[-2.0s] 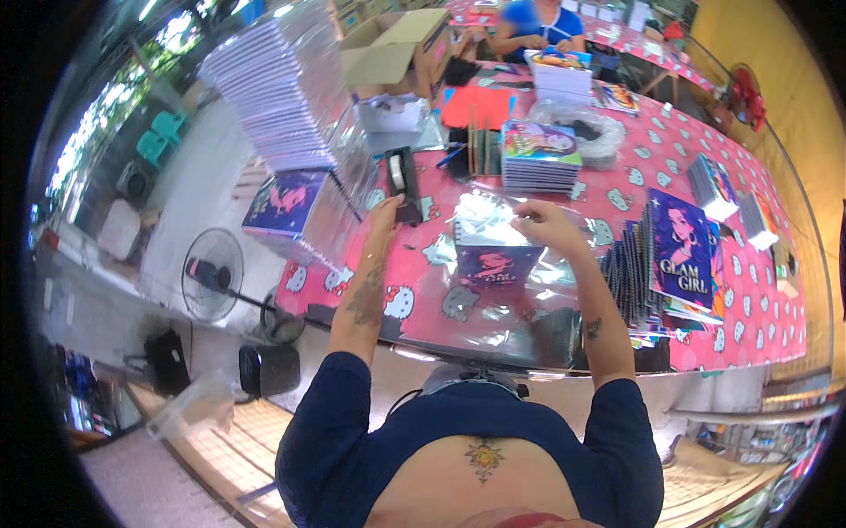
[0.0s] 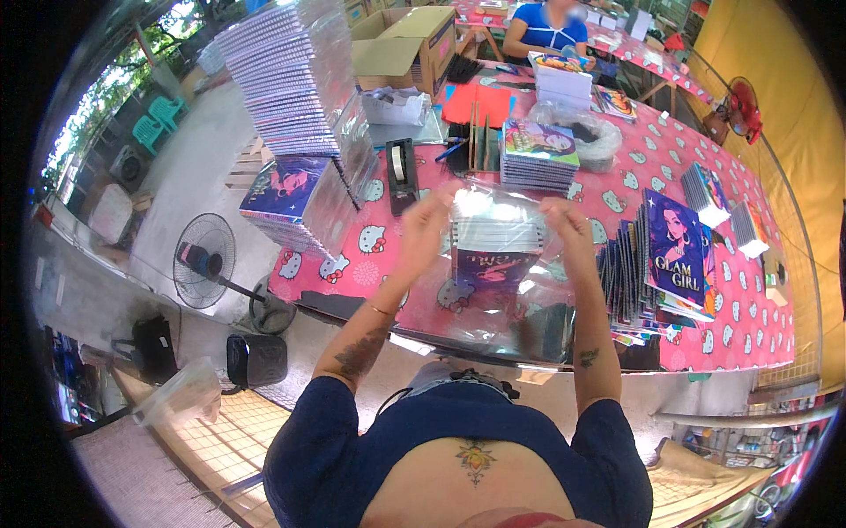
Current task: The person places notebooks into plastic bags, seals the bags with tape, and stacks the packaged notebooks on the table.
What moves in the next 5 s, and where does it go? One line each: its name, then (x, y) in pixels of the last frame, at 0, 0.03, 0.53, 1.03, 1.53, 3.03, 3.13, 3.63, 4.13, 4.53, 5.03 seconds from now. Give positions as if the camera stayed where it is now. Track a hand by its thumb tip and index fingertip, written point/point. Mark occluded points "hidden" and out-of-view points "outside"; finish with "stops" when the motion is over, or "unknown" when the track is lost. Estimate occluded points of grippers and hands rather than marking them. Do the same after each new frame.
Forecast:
plastic-wrapped bundle of Glam Girl notebooks: (496, 255) (496, 255) (479, 255) (476, 252) (493, 255) (490, 260) (490, 258) stops
left hand: (452, 204)/(455, 190) (435, 194)/(437, 182) (400, 184)/(401, 185) (424, 201)/(431, 191) (477, 211)/(489, 205) (477, 250)/(482, 223) (483, 244)/(484, 212) (405, 188)/(395, 185) (392, 195)/(390, 195) (395, 205)/(398, 207) (488, 216)/(484, 207)
right hand: (547, 214)/(546, 203) (548, 212)/(548, 199) (465, 239)/(468, 215) (455, 239)/(461, 209) (519, 274)/(528, 232) (504, 252)/(506, 235) (506, 242)/(509, 223) (509, 221)/(512, 215) (508, 224)/(497, 209) (507, 220)/(499, 194) (508, 225)/(508, 185)

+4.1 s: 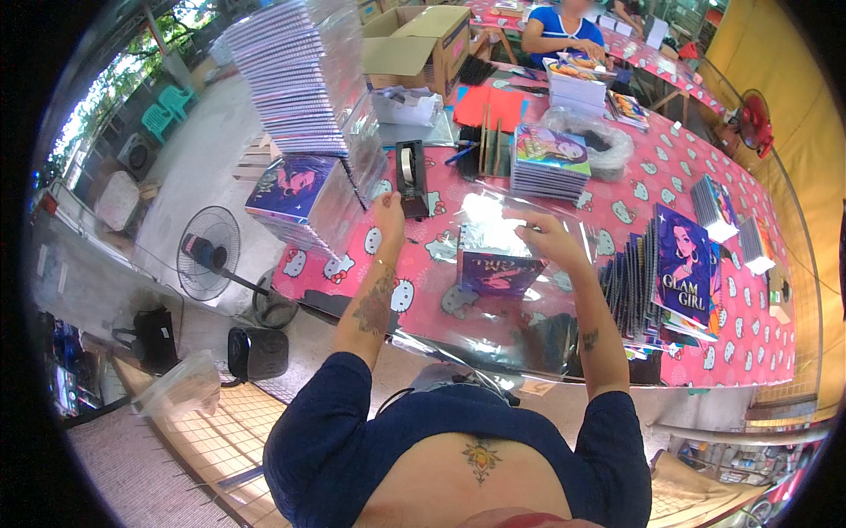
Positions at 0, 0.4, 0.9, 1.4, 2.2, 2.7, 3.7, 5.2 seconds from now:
plastic-wrapped bundle of Glam Girl notebooks: (501, 261) (497, 260) (499, 262) (497, 250) (287, 169) stops
stack of spiral notebooks with purple front and blue back: (683, 261) (683, 261) (683, 261) (683, 261) (679, 263) (679, 263) (448, 238) (359, 270)
left hand: (398, 195)/(397, 196) (401, 206)/(404, 208) (496, 224)/(492, 213) (467, 271)/(465, 236) (272, 172)/(253, 194) (662, 273)/(654, 261) (426, 268)/(399, 225) (353, 289)/(332, 257)
right hand: (516, 232)/(505, 216) (515, 228)/(508, 201) (516, 233)/(518, 192) (514, 269)/(533, 232) (722, 277)/(717, 268) (703, 257)/(699, 270) (493, 249)/(516, 194) (381, 288)/(382, 242)

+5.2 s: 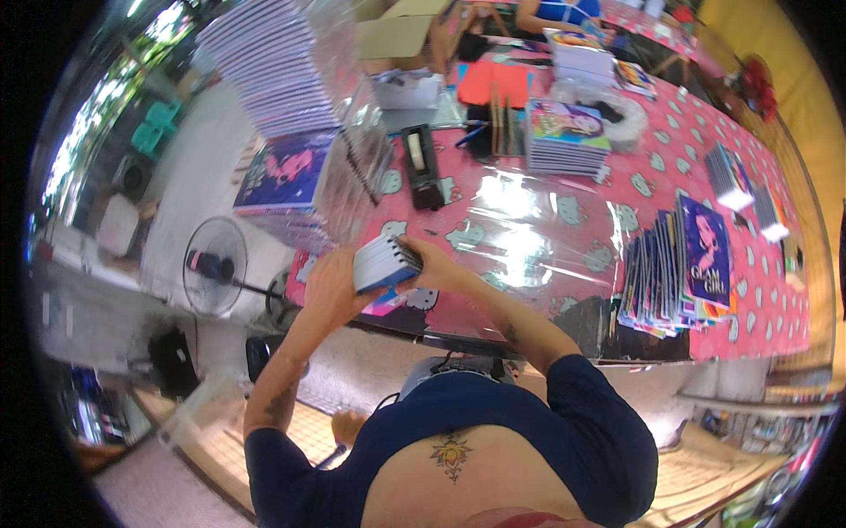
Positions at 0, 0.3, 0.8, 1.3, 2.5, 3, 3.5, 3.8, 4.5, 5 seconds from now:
stack of spiral notebooks with purple front and blue back: (386, 268) (428, 249) (541, 254) stops
clear plastic wrapping sheet: (529, 251) (529, 251) (529, 251) (535, 270) (542, 244) (535, 245) (538, 241) (541, 232) (547, 233) (554, 248)
left hand: (381, 288)/(356, 255) (398, 248)/(385, 228) (519, 243)/(501, 249) (475, 330)/(473, 313) (486, 231)/(487, 238) (473, 235)/(478, 240) (461, 237)/(463, 244) (507, 201)/(503, 199) (544, 186)/(550, 180) (535, 236)/(540, 225)
right hand: (409, 283)/(407, 233) (499, 265)/(520, 228) (575, 264)/(570, 262) (563, 339)/(562, 331) (597, 260)/(590, 264) (590, 268)/(582, 272) (595, 271)/(601, 266) (508, 295)/(523, 268) (510, 295)/(520, 267) (504, 292)/(519, 261)

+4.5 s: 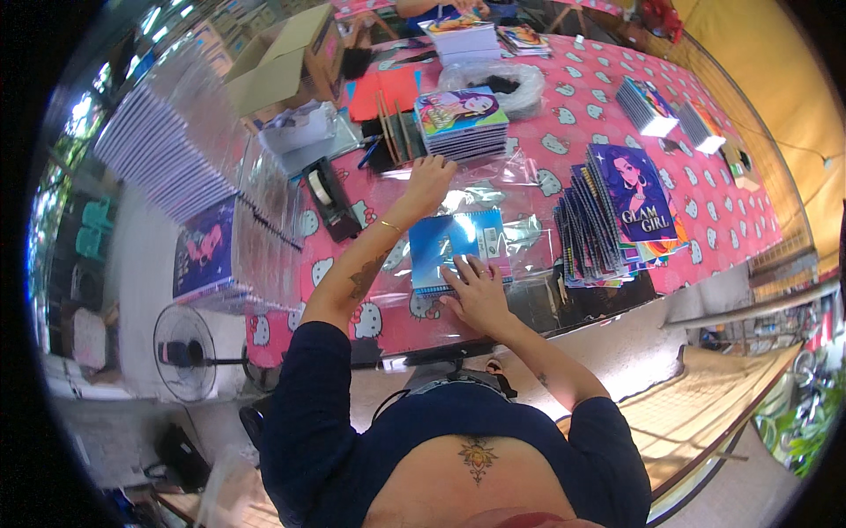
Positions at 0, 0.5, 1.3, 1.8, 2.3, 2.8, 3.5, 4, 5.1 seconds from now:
stack of spiral notebooks with purple front and blue back: (459, 251) (459, 251) (456, 251) (456, 253) (456, 253) (457, 255) (441, 247) (428, 253) (439, 246)
clear plastic wrapping sheet: (461, 227) (472, 239) (456, 245) (458, 249) (462, 249) (466, 250) (435, 228) (430, 241) (437, 221)
left hand: (445, 181)/(449, 174) (450, 234)/(452, 221) (460, 264)/(459, 247) (330, 212)/(334, 214) (419, 244)/(417, 253) (460, 276)/(440, 272) (371, 240)/(369, 224) (330, 226)/(332, 225) (409, 211)/(411, 202)
right hand: (446, 298)/(446, 268) (439, 297)/(444, 263) (479, 295)/(469, 252) (483, 293)/(477, 263) (480, 297)/(476, 270) (471, 280)/(472, 258) (490, 175)/(476, 182) (408, 243)/(396, 218) (485, 230)/(481, 190)

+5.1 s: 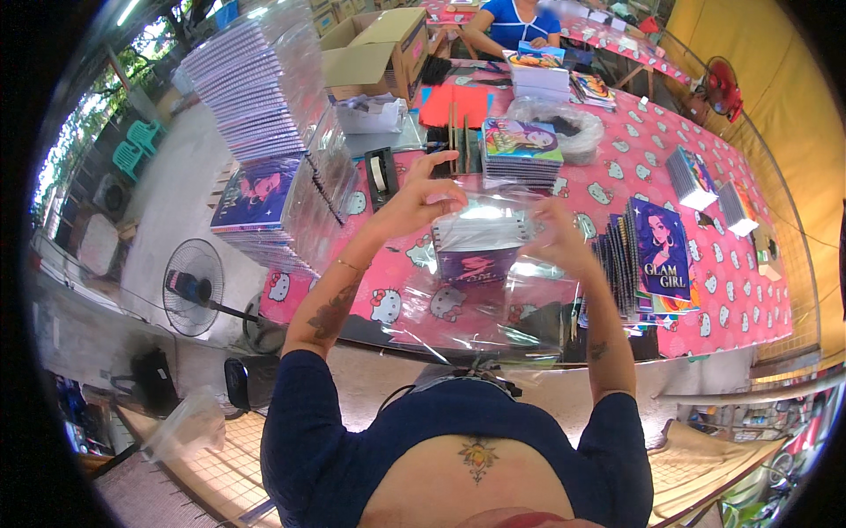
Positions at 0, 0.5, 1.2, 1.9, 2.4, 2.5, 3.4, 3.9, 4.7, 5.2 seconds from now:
clear plastic wrapping sheet: (481, 228) (482, 238) (474, 235) (476, 242) (472, 239) (472, 238) (467, 241) (493, 234) (475, 247) (469, 242)
left hand: (458, 213)/(462, 206) (484, 231)/(484, 203) (456, 202)/(462, 179) (457, 244)/(459, 217) (378, 197)/(375, 201) (376, 198)/(376, 202) (464, 226)/(466, 234) (474, 259)/(454, 224) (380, 199)/(380, 203) (401, 225)/(408, 213)
right hand: (521, 248)/(526, 212) (497, 222)/(488, 210) (475, 210)/(465, 195) (486, 243)/(487, 227) (487, 220)/(488, 215) (487, 220)/(488, 217) (487, 219)/(490, 182) (484, 272)/(448, 268) (454, 255)/(459, 222) (441, 259)/(443, 230)

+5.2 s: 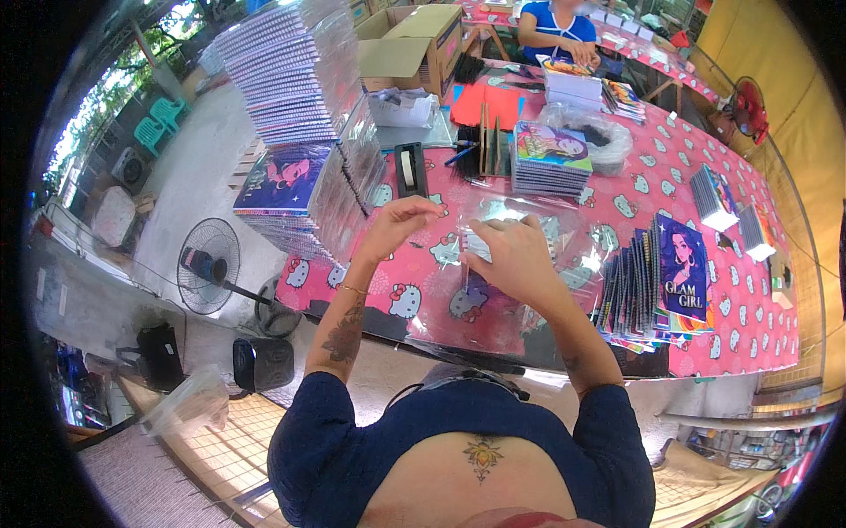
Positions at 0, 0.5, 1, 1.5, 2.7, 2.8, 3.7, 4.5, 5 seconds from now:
stack of spiral notebooks with purple front and blue back: (497, 260) (509, 263) (508, 269) (503, 267) (504, 264) (505, 261) (504, 261) (495, 247) (275, 170)
clear plastic wrapping sheet: (500, 244) (513, 242) (512, 252) (504, 251) (505, 250) (506, 248) (505, 251) (495, 241) (275, 170)
left hand: (432, 221)/(439, 209) (469, 225)/(484, 217) (515, 246)/(526, 208) (485, 233)/(491, 214) (497, 234)/(495, 229) (502, 218)/(503, 221) (441, 196)/(432, 192) (479, 268)/(461, 229) (268, 184)/(248, 218)
right hand: (470, 259)/(474, 230) (541, 278)/(550, 237) (535, 240)/(526, 223) (514, 225)/(510, 192) (519, 238)/(520, 219) (520, 240)/(519, 222) (520, 231)/(520, 213) (522, 246)/(538, 201) (662, 254)/(683, 221)

